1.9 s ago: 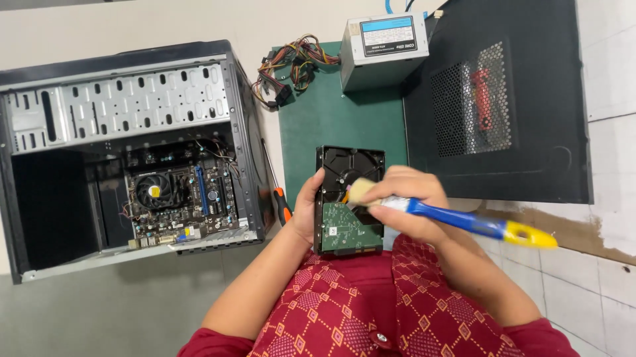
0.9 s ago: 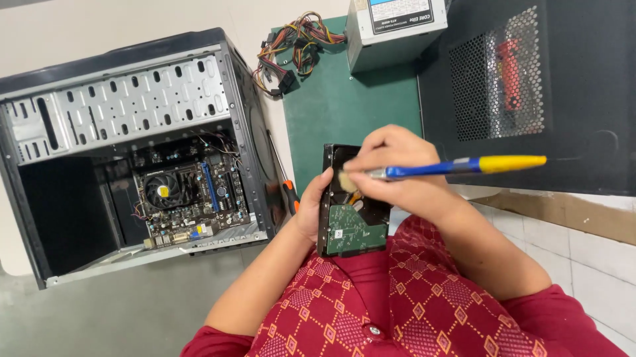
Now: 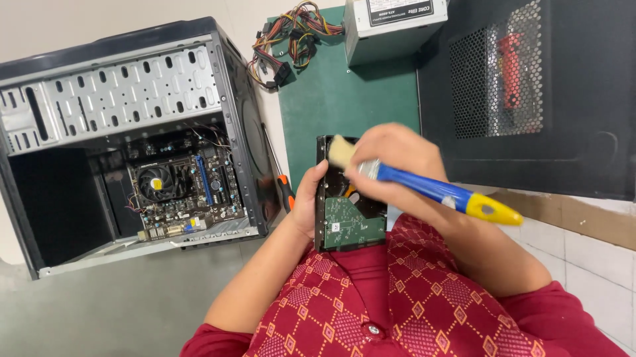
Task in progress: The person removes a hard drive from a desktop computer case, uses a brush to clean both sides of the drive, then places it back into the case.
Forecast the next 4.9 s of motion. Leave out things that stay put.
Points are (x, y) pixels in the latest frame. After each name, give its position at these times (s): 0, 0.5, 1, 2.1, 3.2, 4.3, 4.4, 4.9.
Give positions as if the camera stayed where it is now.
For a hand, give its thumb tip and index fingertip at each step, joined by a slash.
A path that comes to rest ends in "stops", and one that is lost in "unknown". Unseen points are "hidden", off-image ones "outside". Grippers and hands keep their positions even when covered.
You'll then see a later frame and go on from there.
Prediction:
blue and yellow paintbrush: (423, 186) (433, 195) (435, 189) (432, 195) (448, 183) (434, 206) (439, 204) (455, 218)
left hand: (327, 159)/(362, 167) (327, 160)/(365, 166) (335, 161)/(368, 165) (330, 163)/(367, 164) (337, 163)/(372, 170) (333, 164)/(367, 164) (332, 166)/(364, 167) (312, 155)/(364, 153)
right hand: (349, 169)/(353, 164) (346, 204)/(345, 198) (357, 168)/(356, 159) (357, 167)/(359, 157) (359, 197)/(363, 194) (360, 172)/(358, 166) (353, 186)/(353, 180) (364, 204)/(364, 201)

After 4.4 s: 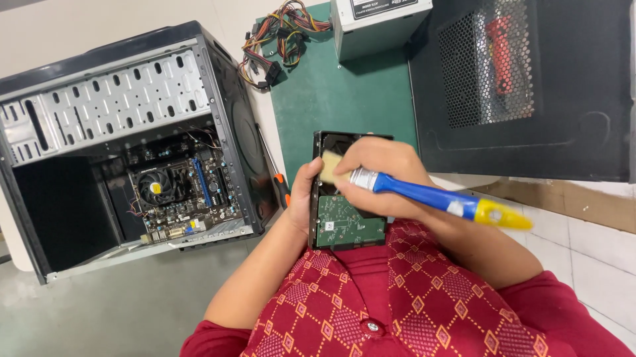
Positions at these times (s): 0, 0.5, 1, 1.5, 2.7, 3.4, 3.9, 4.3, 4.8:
hard drive with green circuit board: (350, 190) (343, 185) (340, 184) (341, 184) (303, 161) (292, 159) (325, 176) (332, 182) (326, 180)
blue and yellow paintbrush: (425, 194) (442, 208) (425, 140) (427, 127) (413, 250) (409, 253) (443, 201) (452, 231) (458, 209)
left hand: (322, 162)/(354, 162) (299, 152)/(352, 147) (301, 155)/(347, 150) (305, 157)/(353, 158) (267, 136)/(305, 122) (254, 136)/(290, 124) (282, 135)/(331, 132) (290, 138)/(339, 138) (287, 145)/(339, 143)
right hand: (339, 180)/(339, 174) (351, 198)/(352, 195) (344, 173)/(347, 173) (349, 171)/(349, 171) (345, 223)/(339, 216) (347, 216)/(346, 210) (368, 173)/(365, 170) (366, 200)/(367, 199) (365, 187)/(372, 167)

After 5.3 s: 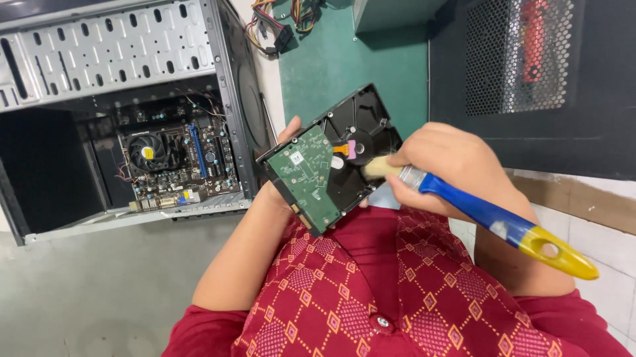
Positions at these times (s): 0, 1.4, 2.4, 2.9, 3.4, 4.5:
hard drive with green circuit board: (333, 159) (346, 160) (354, 168) (347, 157) (347, 157) (348, 146)
blue and yellow paintbrush: (479, 212) (448, 267) (458, 198) (461, 227) (479, 222) (463, 242)
left hand: (301, 115)/(354, 118) (313, 115)/(363, 122) (319, 123)/(367, 134) (315, 117)/(362, 129) (315, 117)/(360, 132) (310, 121)/(354, 138)
right hand: (387, 173)/(392, 166) (371, 207)/(372, 205) (383, 151)/(385, 139) (378, 193)/(386, 191) (385, 189)/(373, 193) (369, 206)/(369, 199)

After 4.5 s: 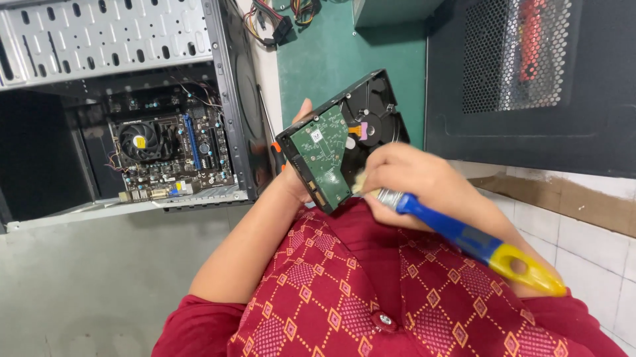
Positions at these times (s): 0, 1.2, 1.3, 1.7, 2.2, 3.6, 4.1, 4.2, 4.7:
hard drive with green circuit board: (345, 140) (346, 146) (345, 146) (346, 144) (350, 147) (355, 151) (357, 153) stops
blue and yellow paintbrush: (459, 235) (488, 175) (491, 180) (457, 198) (470, 192) (471, 162) (467, 193) (467, 196) (470, 165)
left hand: (307, 113)/(351, 132) (314, 95)/(378, 117) (311, 101)/(376, 121) (314, 106)/(370, 119) (324, 118)/(371, 131) (330, 117)/(375, 135) (337, 115)/(383, 135) (336, 115)/(382, 135) (339, 119)/(382, 142)
right hand: (367, 198)/(366, 191) (393, 141)/(393, 138) (390, 148)/(390, 147) (386, 155)/(384, 150) (391, 156)/(391, 155) (391, 108)/(396, 103) (376, 144)/(381, 132) (374, 150)/(381, 137) (405, 112)/(407, 110)

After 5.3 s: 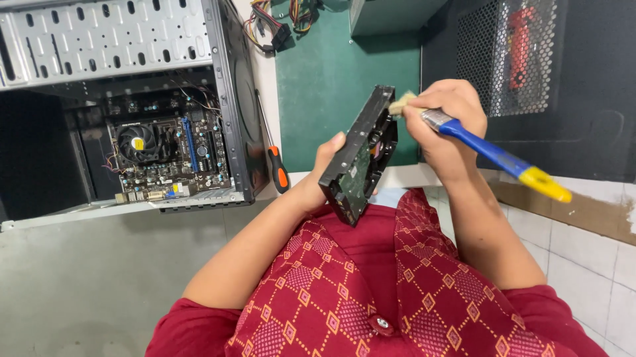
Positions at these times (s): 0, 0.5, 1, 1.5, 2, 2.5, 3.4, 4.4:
hard drive with green circuit board: (362, 155) (369, 145) (373, 156) (367, 143) (367, 161) (371, 157) (356, 166) (253, 36)
blue and yellow paintbrush: (480, 147) (489, 203) (491, 172) (414, 186) (446, 125) (511, 107) (494, 105) (370, 111)
left hand: (342, 128)/(381, 143) (368, 143)/(379, 106) (382, 181)/(377, 107) (369, 180)/(358, 97) (366, 203)/(376, 107) (369, 200)/(363, 110) (347, 193)/(362, 129) (222, 35)/(258, 9)
right hand: (408, 105)/(413, 101) (375, 188)/(392, 160) (389, 151)/(394, 151) (354, 166)/(359, 170) (379, 120)/(384, 118) (410, 120)/(424, 122) (401, 119)/(411, 124) (372, 139)/(390, 135)

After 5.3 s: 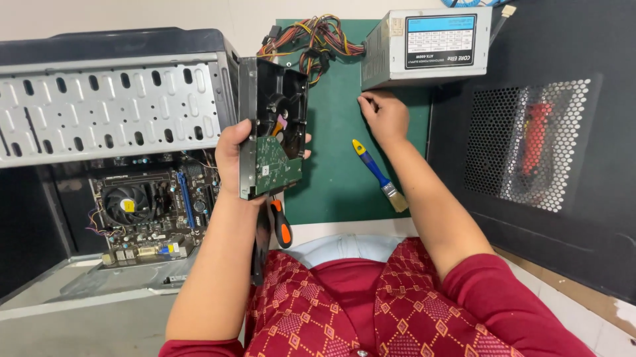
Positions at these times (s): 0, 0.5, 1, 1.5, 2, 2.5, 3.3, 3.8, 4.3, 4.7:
hard drive with green circuit board: (273, 127) (294, 127) (208, 305) (116, 285) (79, 264) (143, 216) (179, 184) (190, 177) (190, 170) (198, 165)
small silver screw: (360, 96) (362, 178) (350, 206) hidden hidden hidden hidden hidden hidden hidden
left hand: (246, 129)/(287, 117) (287, 128)/(298, 105) (191, 335)/(181, 234) (117, 296)/(121, 228) (61, 276)/(101, 211) (117, 202)/(156, 180) (156, 181)/(160, 177) (169, 182)/(173, 161) (183, 180)/(169, 157) (173, 166)/(169, 150)
right hand: (360, 100)/(363, 97) (368, 169)/(370, 167) (359, 198)/(352, 193) (227, 187)/(225, 171) (197, 193)/(200, 169) (203, 200)/(212, 196) (219, 189)/(220, 174) (228, 183)/(235, 174) (223, 186)/(229, 183) (233, 179)/(234, 172)

